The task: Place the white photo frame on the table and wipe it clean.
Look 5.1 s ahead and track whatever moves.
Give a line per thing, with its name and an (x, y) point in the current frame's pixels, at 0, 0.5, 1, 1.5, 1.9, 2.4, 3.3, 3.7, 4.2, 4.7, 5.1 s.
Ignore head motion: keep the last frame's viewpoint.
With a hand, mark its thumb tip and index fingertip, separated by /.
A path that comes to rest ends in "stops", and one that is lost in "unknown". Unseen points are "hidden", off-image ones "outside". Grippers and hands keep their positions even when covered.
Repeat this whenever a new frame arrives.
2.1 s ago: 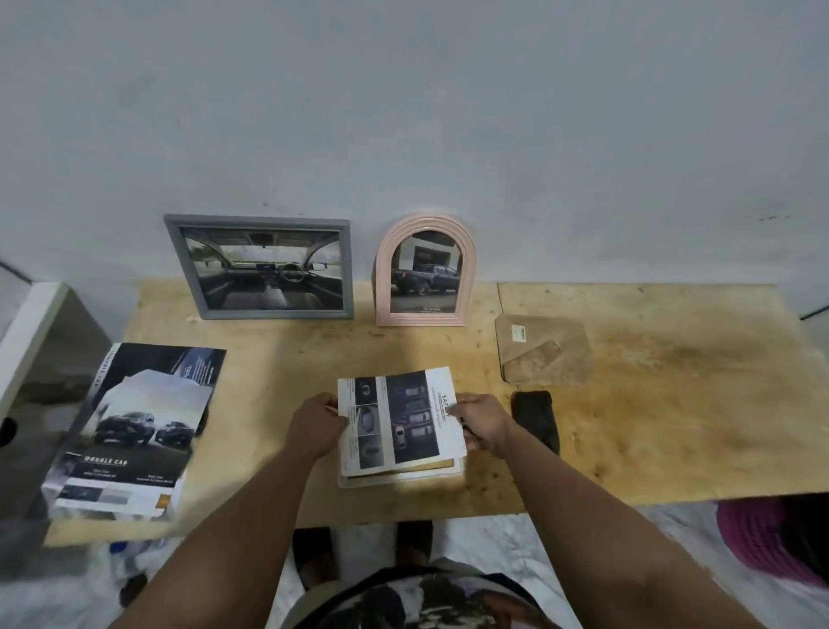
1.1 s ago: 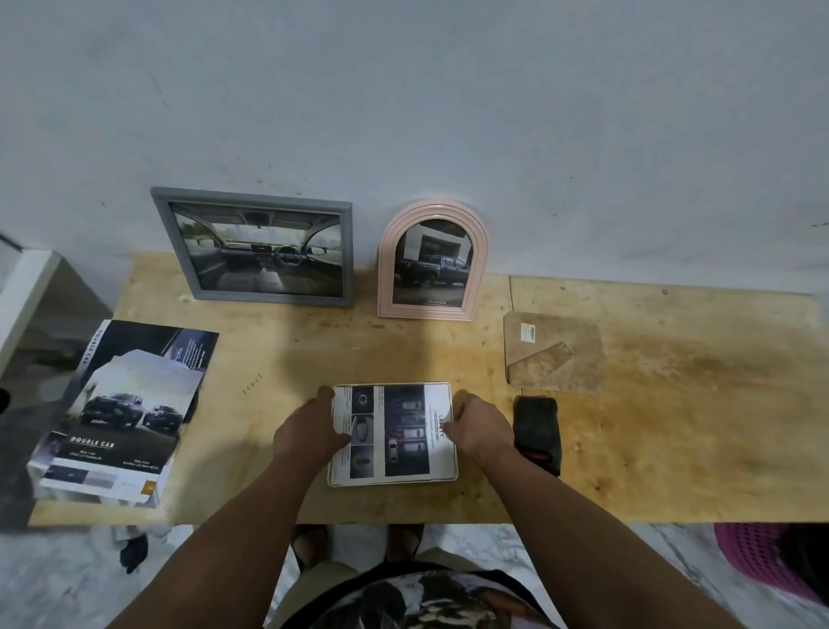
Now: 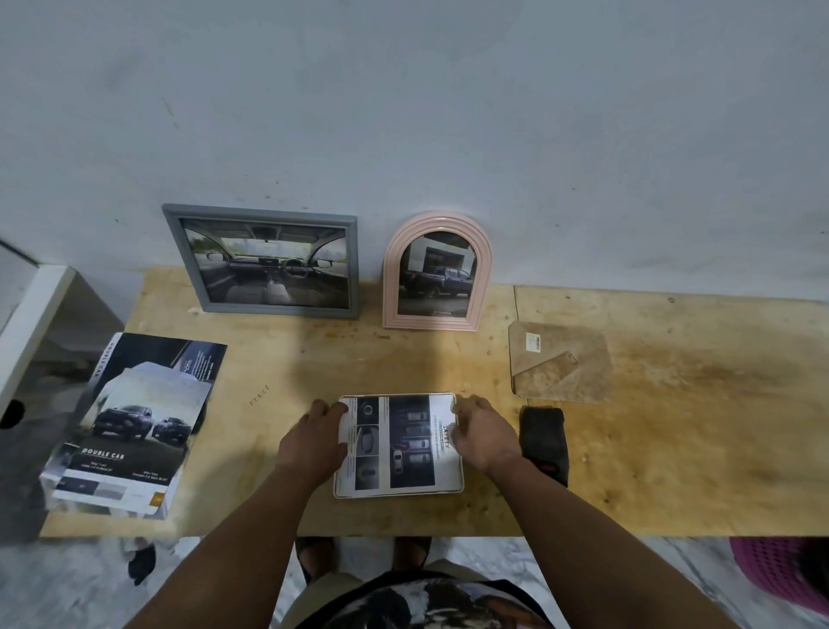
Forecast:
printed car picture sheet: (399, 444) (400, 442) (400, 443) (401, 445) (399, 445) (422, 488) hidden hidden hidden hidden hidden
brown frame backing board: (560, 362) (560, 362) (560, 360) (566, 351) (503, 377) (404, 437) (393, 444) stops
left hand: (344, 443)/(340, 410) (353, 431)/(339, 392) (358, 436)/(338, 396) (365, 434)/(356, 409) (354, 440)/(343, 414) (334, 445)/(344, 428) (358, 469)/(339, 416) (360, 471)/(354, 406) (376, 472)/(357, 407) (376, 470)/(356, 408) (357, 474)/(352, 423)
right hand: (452, 425)/(454, 407) (572, 349)/(592, 349) (564, 359)/(617, 361) (623, 350)/(620, 338) (558, 377)/(552, 359) (459, 430)/(456, 414) (426, 450)/(460, 417) (425, 451)/(439, 402) (427, 448)/(433, 401) (425, 448)/(429, 408) (437, 482)/(439, 433)

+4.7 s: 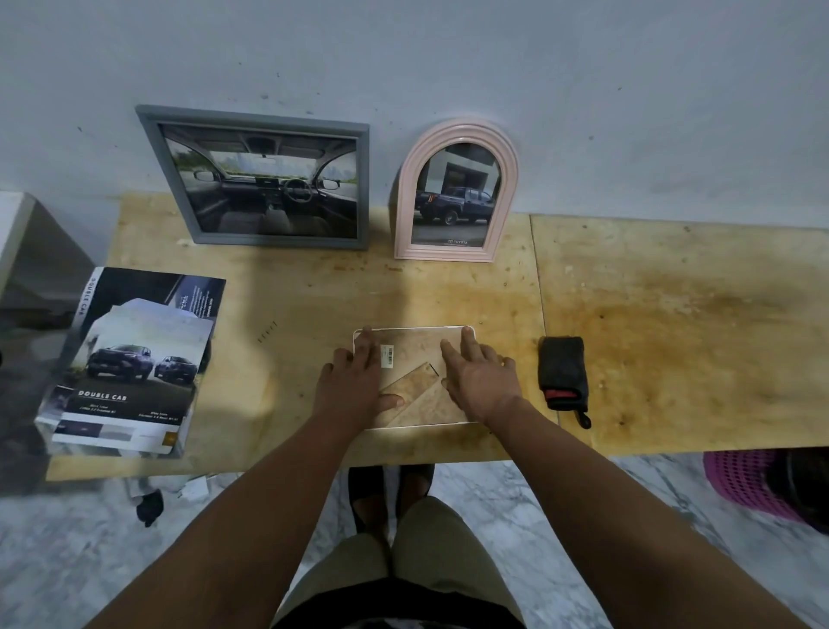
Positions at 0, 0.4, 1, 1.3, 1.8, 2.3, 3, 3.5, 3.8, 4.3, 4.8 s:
left hand: (399, 402)/(374, 342) (381, 406)/(371, 357) (377, 412)/(371, 361) (379, 413)/(372, 363) (401, 401)/(395, 353) (391, 404)/(393, 355) (385, 418)/(390, 393) (384, 426)/(388, 384) (379, 425)/(390, 381) (346, 469)/(361, 419) (366, 450)/(377, 399)
right hand: (448, 380)/(449, 341) (461, 412)/(462, 364) (461, 412)/(459, 363) (467, 415)/(459, 365) (437, 387)/(445, 348) (436, 402)/(444, 348) (452, 424)/(459, 377) (465, 419)/(459, 380) (464, 425)/(459, 380) (441, 449)/(434, 398) (430, 440)/(430, 400)

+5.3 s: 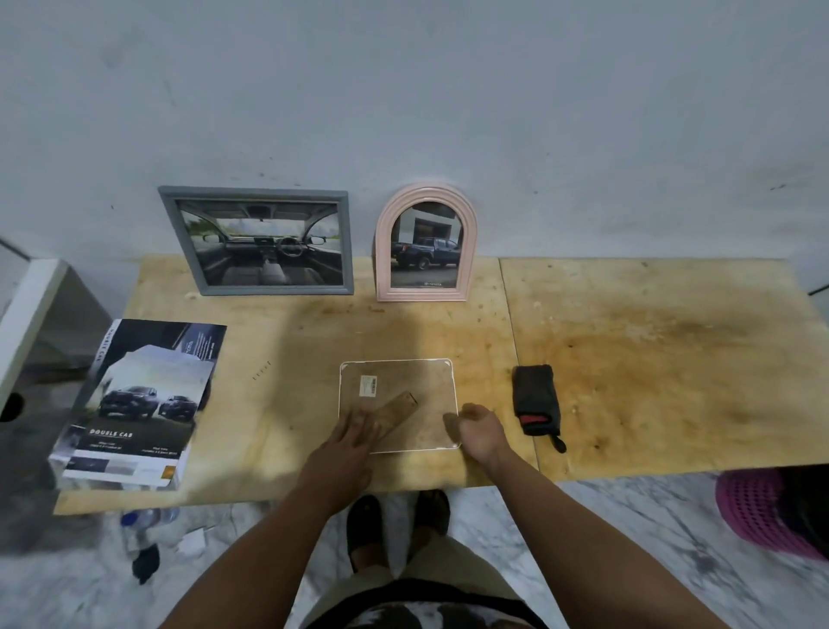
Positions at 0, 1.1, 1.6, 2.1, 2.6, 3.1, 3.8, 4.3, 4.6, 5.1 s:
white photo frame: (399, 406) (427, 338) (436, 346) (420, 367) (410, 383) stops
black cleaning cloth: (535, 399) (535, 399) (535, 399) (535, 399) (531, 395) (484, 385) (385, 340) (387, 379) (394, 386) (396, 366)
left hand: (366, 474)/(375, 424) (386, 359)/(397, 362) (396, 371)/(397, 374) (384, 391)/(385, 401) (376, 406)/(367, 413) (375, 418)/(362, 414) (397, 440)/(358, 373) stops
right hand: (446, 419)/(461, 413) (476, 334)/(458, 345) (484, 346)/(465, 344) (511, 361)/(506, 356) (526, 406)/(534, 404) (485, 398)/(478, 384) (387, 345)/(390, 336) (391, 381)/(393, 378) (395, 383)/(394, 383) (407, 386)/(397, 357)

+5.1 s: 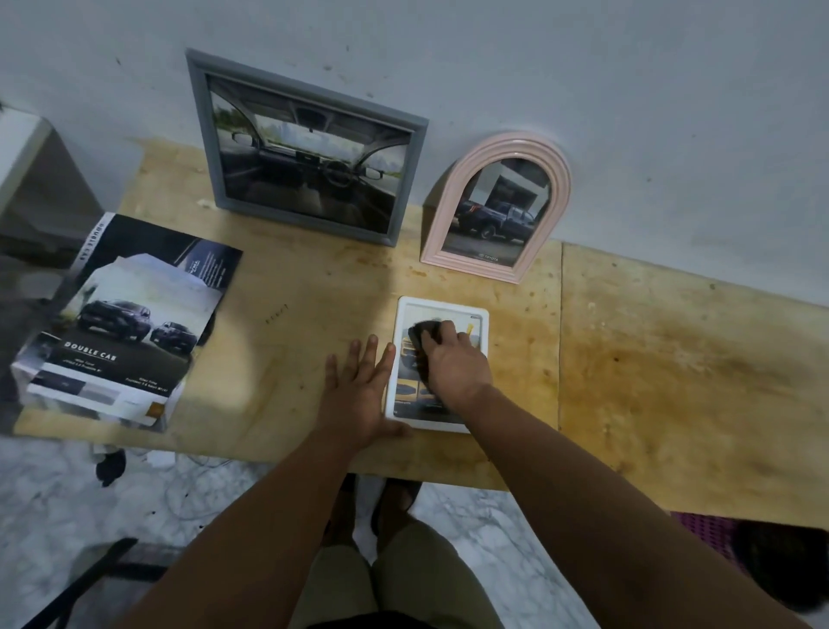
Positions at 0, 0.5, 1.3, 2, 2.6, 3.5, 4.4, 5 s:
black cleaning cloth: (424, 340) (430, 354) (418, 402) (417, 389) (453, 325) (474, 330) (447, 322) (458, 353)
right hand: (435, 367)/(429, 332) (445, 350)/(432, 341) (437, 412)/(423, 397) (415, 406)/(409, 381) (454, 339)/(451, 321) (477, 339)/(470, 329) (443, 334)/(443, 324) (465, 363)/(452, 338)

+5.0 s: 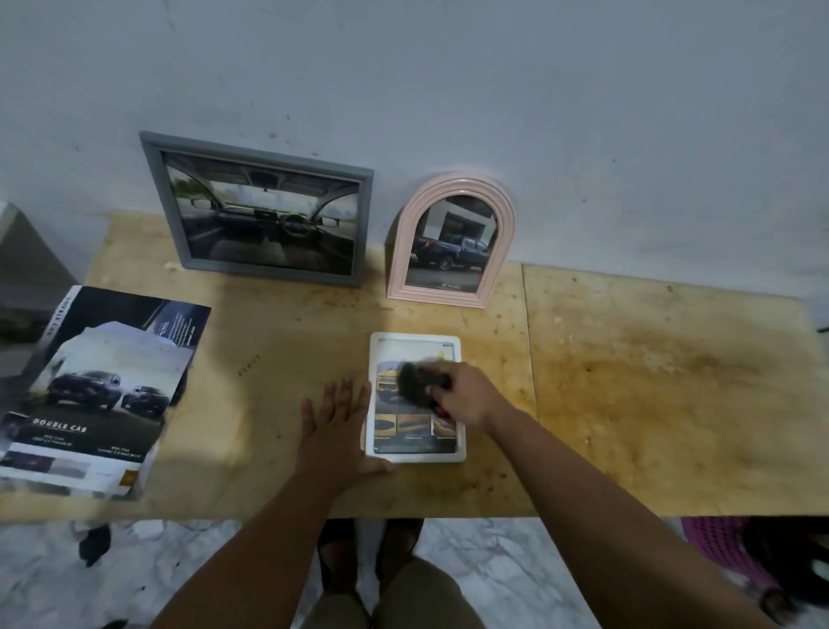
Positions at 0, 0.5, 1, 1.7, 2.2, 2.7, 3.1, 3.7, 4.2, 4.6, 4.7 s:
black cleaning cloth: (420, 385) (434, 387) (428, 380) (429, 436) (408, 410) (394, 380) (421, 361) (396, 399) (390, 448) (403, 346) (410, 360)
right hand: (437, 392)/(422, 369) (443, 393)/(437, 390) (442, 383)/(432, 375) (427, 451)/(435, 444) (418, 416)/(404, 391) (418, 405)/(402, 376) (445, 371)/(426, 352) (410, 430)/(387, 396) (412, 455)/(387, 443) (426, 372)/(404, 342) (426, 383)/(408, 357)

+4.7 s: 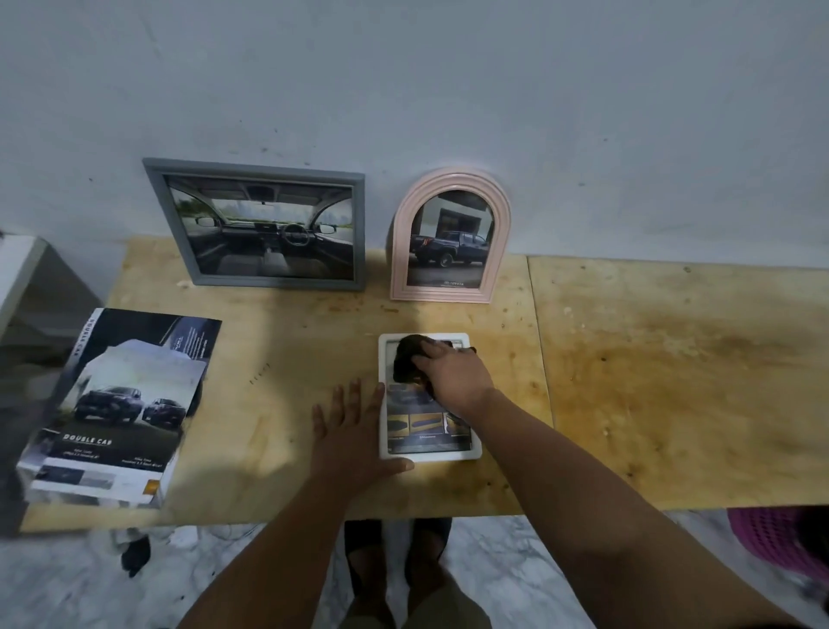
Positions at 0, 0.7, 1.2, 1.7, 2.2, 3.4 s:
white photo frame: (429, 397) (429, 397) (429, 397) (428, 397) (436, 387) (601, 247)
black cleaning cloth: (412, 358) (393, 447) (545, 407) (567, 414) stops
left hand: (413, 460)/(372, 381) (402, 448)/(372, 382) (417, 454)/(377, 380) (407, 396)/(382, 406) (393, 384)/(383, 378) (571, 311)/(560, 275)
right hand: (432, 381)/(413, 357) (412, 461)/(393, 441) (554, 412)/(543, 397) (495, 403)/(488, 385) (490, 387)/(480, 375) (622, 285)/(652, 269)

